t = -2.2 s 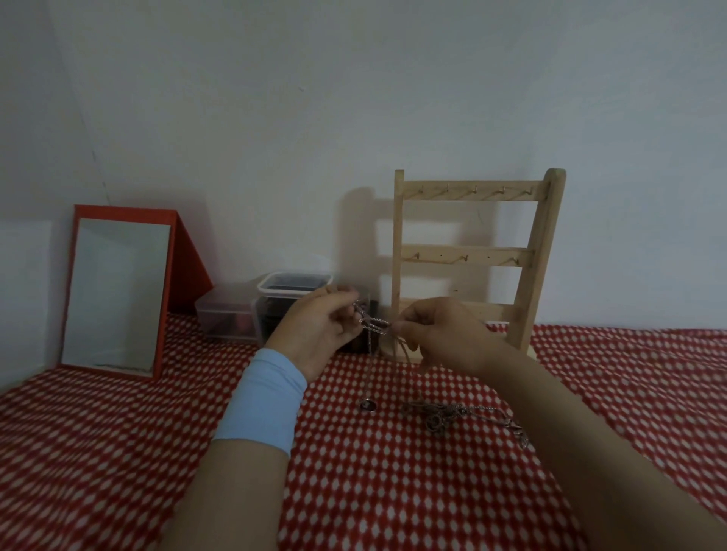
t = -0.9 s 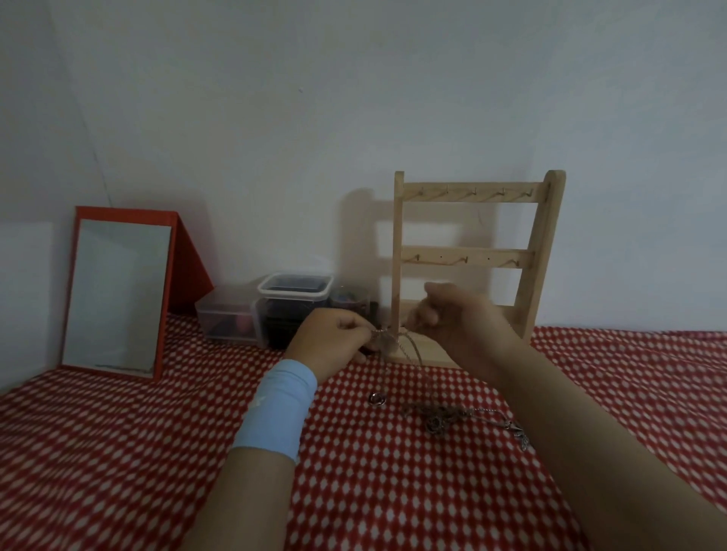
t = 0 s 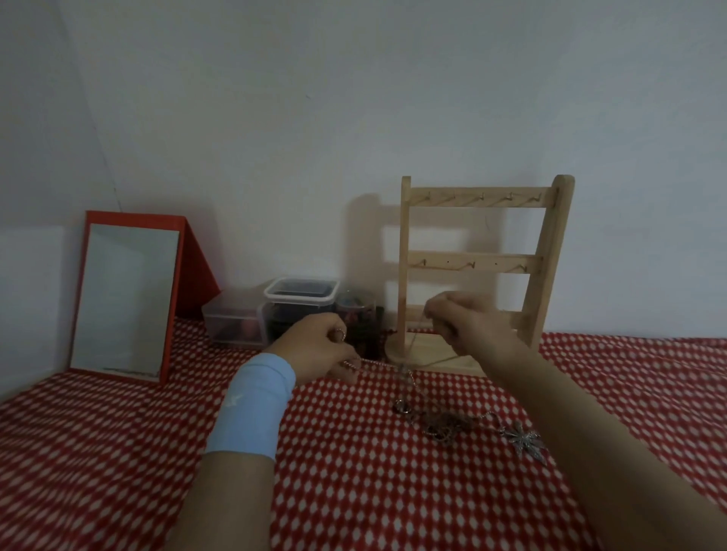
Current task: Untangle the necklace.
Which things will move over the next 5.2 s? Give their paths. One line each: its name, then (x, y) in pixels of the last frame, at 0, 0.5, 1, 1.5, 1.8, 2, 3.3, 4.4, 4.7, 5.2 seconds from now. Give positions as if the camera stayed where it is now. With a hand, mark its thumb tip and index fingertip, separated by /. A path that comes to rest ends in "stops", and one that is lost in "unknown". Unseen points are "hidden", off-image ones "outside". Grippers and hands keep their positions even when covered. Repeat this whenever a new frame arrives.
tangled silver chain necklace: (404, 370) (398, 402) (370, 405) (388, 425) (388, 429) (384, 426) (375, 361) (374, 377) (385, 371) (375, 360)
left hand: (354, 356)/(343, 347) (390, 379)/(390, 350) (306, 335)/(319, 345) (384, 397)/(397, 393) (374, 413)/(378, 404) (384, 398)/(391, 398) (337, 303)/(345, 300) (380, 350)/(388, 351) (383, 358)/(388, 356) (373, 351)/(372, 358)
right hand: (430, 303)/(435, 328) (401, 327)/(385, 328) (389, 412)/(392, 406) (401, 427)/(405, 435) (395, 431)/(383, 414) (393, 419)/(386, 406) (383, 363)/(376, 371) (388, 354)/(387, 376) (396, 338)/(389, 365) (399, 316)/(401, 360)

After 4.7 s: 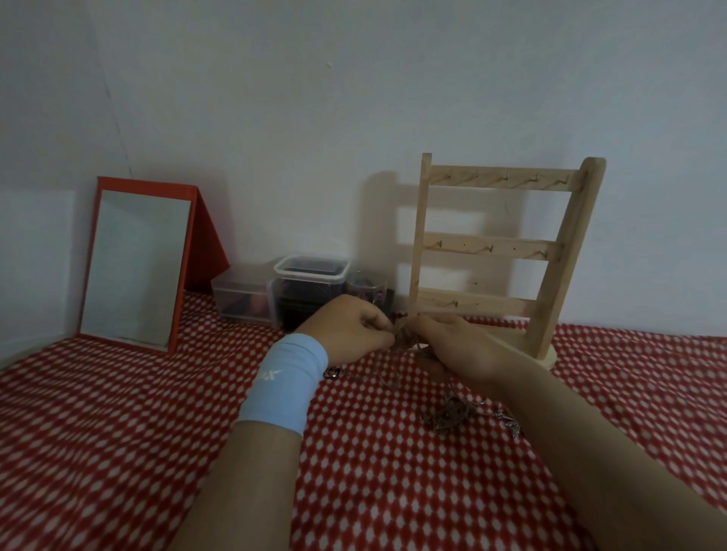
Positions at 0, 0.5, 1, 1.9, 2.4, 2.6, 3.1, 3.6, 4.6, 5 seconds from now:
tangled silver chain necklace: (395, 352) (386, 340) (381, 335) (386, 324) (400, 349) (394, 346) (386, 373) (377, 364) (373, 370) (375, 341)
left hand: (394, 339)/(400, 337) (384, 332)/(384, 337) (367, 324)/(366, 325) (355, 287)/(367, 297) (389, 347)/(386, 340) (388, 338)/(391, 344) (392, 340)/(396, 348) (340, 351)/(340, 350) (371, 367)/(371, 372) (368, 329)/(369, 335)
right hand: (409, 319)/(399, 347) (413, 297)/(413, 341) (420, 292)/(426, 331) (428, 307)/(423, 321) (427, 299)/(421, 313) (427, 306)/(420, 320) (395, 357)/(379, 350) (404, 343)/(396, 353) (374, 362)/(378, 367) (386, 336)/(383, 348)

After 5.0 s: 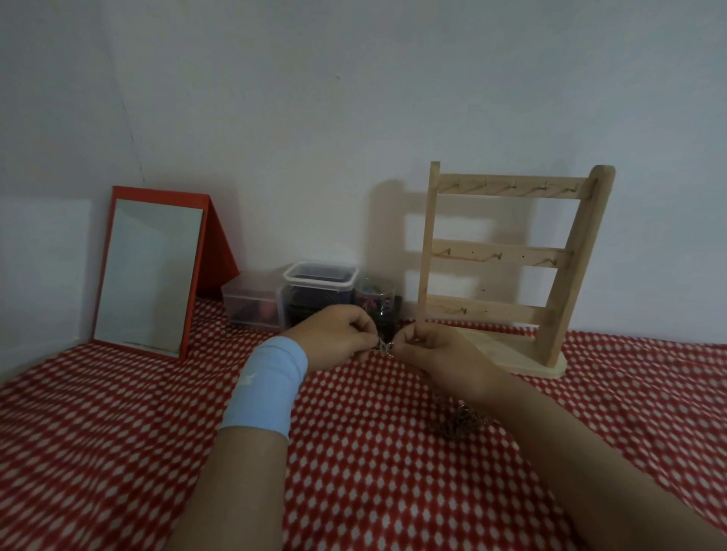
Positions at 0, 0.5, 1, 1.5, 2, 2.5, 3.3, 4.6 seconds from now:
tangled silver chain necklace: (384, 348) (392, 342) (404, 338) (400, 345) (407, 346) (408, 346) (372, 348) (357, 405)
left hand: (377, 336)/(377, 342) (384, 328)/(386, 329) (406, 320)/(409, 331) (391, 332)/(401, 343) (405, 336)/(404, 343) (401, 341)/(399, 361) (357, 309)/(351, 330) (351, 390)/(358, 408)
right hand: (394, 343)/(392, 356) (400, 334)/(399, 354) (413, 321)/(404, 333) (404, 329)/(403, 349) (412, 328)/(400, 347) (411, 336)/(406, 355) (390, 349)/(383, 370) (346, 348)/(344, 378)

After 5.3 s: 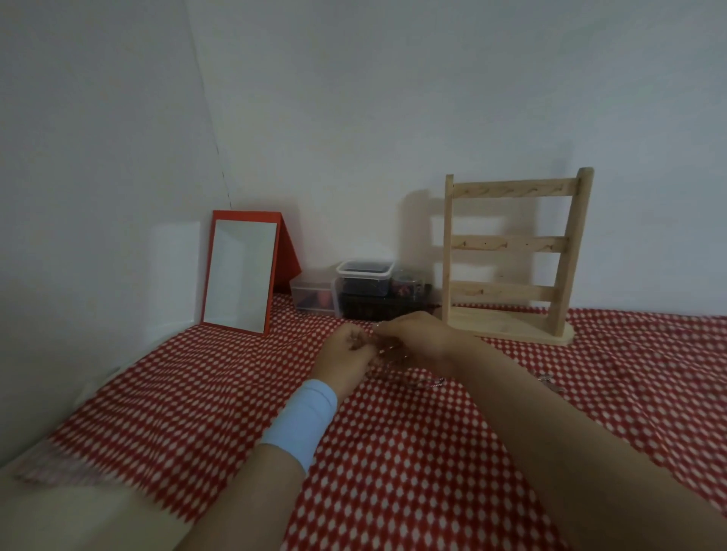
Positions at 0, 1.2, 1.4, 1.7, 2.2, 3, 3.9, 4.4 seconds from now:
tangled silver chain necklace: (393, 357) (417, 392) (412, 384) (413, 390) (412, 352) (413, 334) (405, 341) (415, 352)
left hand: (372, 345)/(374, 349) (403, 380)/(416, 381) (403, 383)/(408, 375) (402, 371)/(400, 368) (408, 346)/(396, 367) (411, 318)/(419, 331) (397, 334)/(403, 336) (414, 318)/(413, 289)
right hand: (373, 328)/(369, 343) (419, 384)/(440, 392) (410, 373)/(428, 363) (418, 387)/(424, 363) (429, 321)/(424, 338) (416, 323)/(410, 333) (411, 322)/(409, 334) (411, 303)/(405, 316)

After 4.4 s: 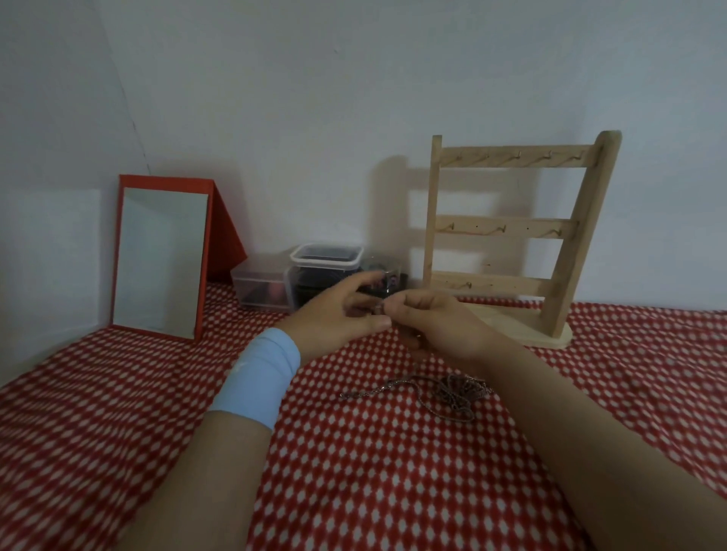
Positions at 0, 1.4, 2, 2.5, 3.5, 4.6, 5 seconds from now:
tangled silver chain necklace: (392, 369) (375, 341) (380, 355) (384, 359) (395, 350) (383, 339) (384, 346)
left hand: (391, 325)/(389, 285) (369, 324)/(378, 334) (383, 325)/(384, 333) (385, 336)/(388, 328) (385, 313)/(380, 306) (378, 314)/(385, 318) (390, 320)/(392, 326)
right hand: (387, 304)/(380, 324) (385, 329)/(376, 328) (382, 331)/(381, 331) (387, 331)/(385, 332) (386, 322)/(386, 332) (392, 315)/(391, 336) (394, 301)/(388, 323)

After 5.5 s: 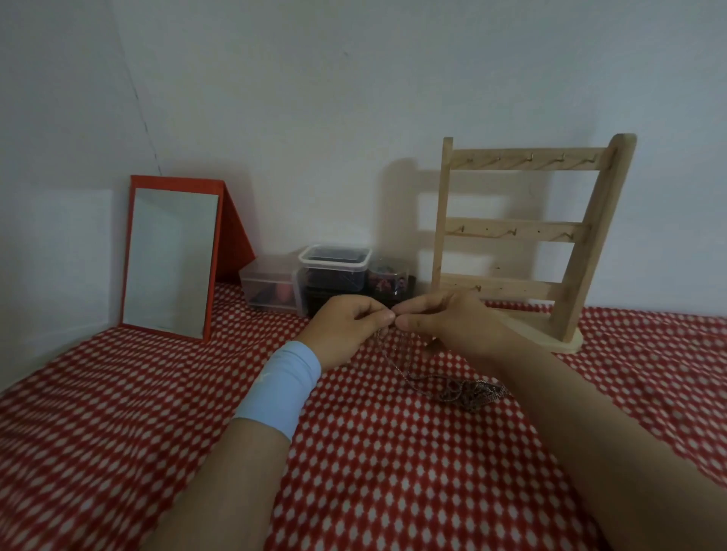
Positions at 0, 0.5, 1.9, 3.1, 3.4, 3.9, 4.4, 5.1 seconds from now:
tangled silver chain necklace: (394, 349) (397, 336) (388, 323) (384, 314) (389, 305) (338, 342) (324, 391) (343, 357)
left hand: (392, 312)/(398, 321) (390, 324)/(402, 323) (375, 291)/(378, 309) (321, 246)/(334, 254) (323, 229)/(344, 219) (286, 218)/(297, 205) (209, 347)/(207, 350) (318, 344)/(328, 366)
right hand: (397, 321)/(390, 315) (412, 312)/(395, 309) (385, 329)/(403, 350) (425, 316)/(410, 318) (427, 303)/(420, 338) (462, 353)/(469, 361) (338, 388)/(338, 388) (367, 360)/(354, 359)

